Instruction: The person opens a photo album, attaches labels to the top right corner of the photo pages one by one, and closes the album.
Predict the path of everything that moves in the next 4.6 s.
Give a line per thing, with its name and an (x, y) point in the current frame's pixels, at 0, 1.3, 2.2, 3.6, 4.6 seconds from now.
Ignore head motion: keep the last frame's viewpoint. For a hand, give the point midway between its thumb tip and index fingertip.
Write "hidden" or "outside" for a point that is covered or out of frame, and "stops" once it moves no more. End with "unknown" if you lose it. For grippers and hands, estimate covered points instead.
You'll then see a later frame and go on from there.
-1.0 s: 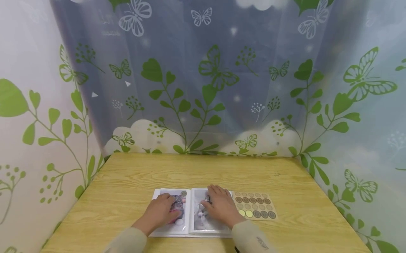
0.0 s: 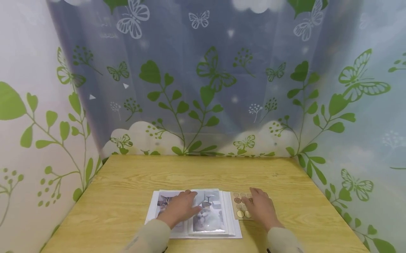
sheet of round stickers: (251, 206) (251, 206) (252, 206) (249, 191) (248, 190)
left hand: (200, 196) (233, 204) (232, 208) (231, 187) (238, 191)
right hand: (244, 189) (272, 199) (269, 206) (266, 192) (264, 192)

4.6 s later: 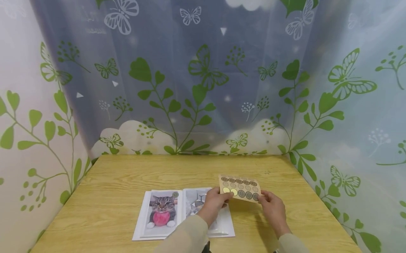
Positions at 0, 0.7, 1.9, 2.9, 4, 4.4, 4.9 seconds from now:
sheet of round stickers: (240, 189) (237, 189) (229, 187) (228, 188) (239, 189) (244, 197) (250, 202)
left hand: (231, 189) (232, 192) (234, 193) (233, 194) (227, 193) (228, 196) (232, 199)
right hand: (257, 190) (252, 189) (236, 193) (235, 195) (249, 191) (256, 190) (253, 192)

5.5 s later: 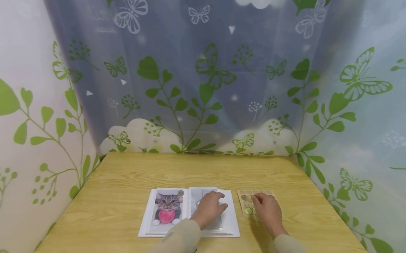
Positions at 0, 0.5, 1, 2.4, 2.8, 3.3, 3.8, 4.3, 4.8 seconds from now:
left hand: (224, 197) (210, 196) (207, 205) (209, 209) (209, 208) unknown
right hand: (250, 193) (245, 193) (239, 192) (216, 183) (216, 183) (214, 186) (210, 190) (210, 190) (209, 193)

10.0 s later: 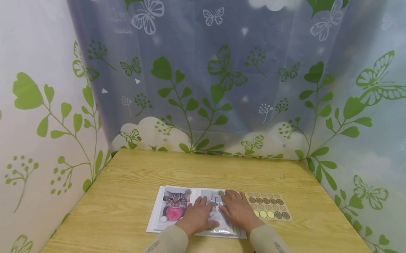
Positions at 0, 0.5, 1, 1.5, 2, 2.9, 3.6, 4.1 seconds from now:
photo album page: (214, 211) (214, 211) (214, 211) (214, 211) (213, 210) (213, 208) (212, 206) (210, 202)
left hand: (216, 208) (216, 208) (215, 211) (216, 218) (213, 218) (213, 218) (211, 219) (206, 214)
right hand: (219, 196) (224, 199) (228, 199) (228, 199) (228, 199) (227, 199) stops

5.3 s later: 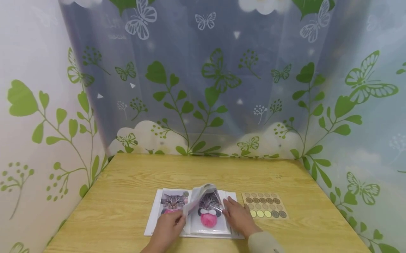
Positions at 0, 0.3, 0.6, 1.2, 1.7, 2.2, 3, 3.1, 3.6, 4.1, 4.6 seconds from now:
photo album page: (198, 197) (194, 200) (181, 202) (176, 205) (173, 207) (172, 209) stops
left hand: (186, 214) (182, 214) (179, 214) (167, 209) (159, 212) (156, 218) (155, 215) (157, 214) (169, 205) (187, 198) (205, 196)

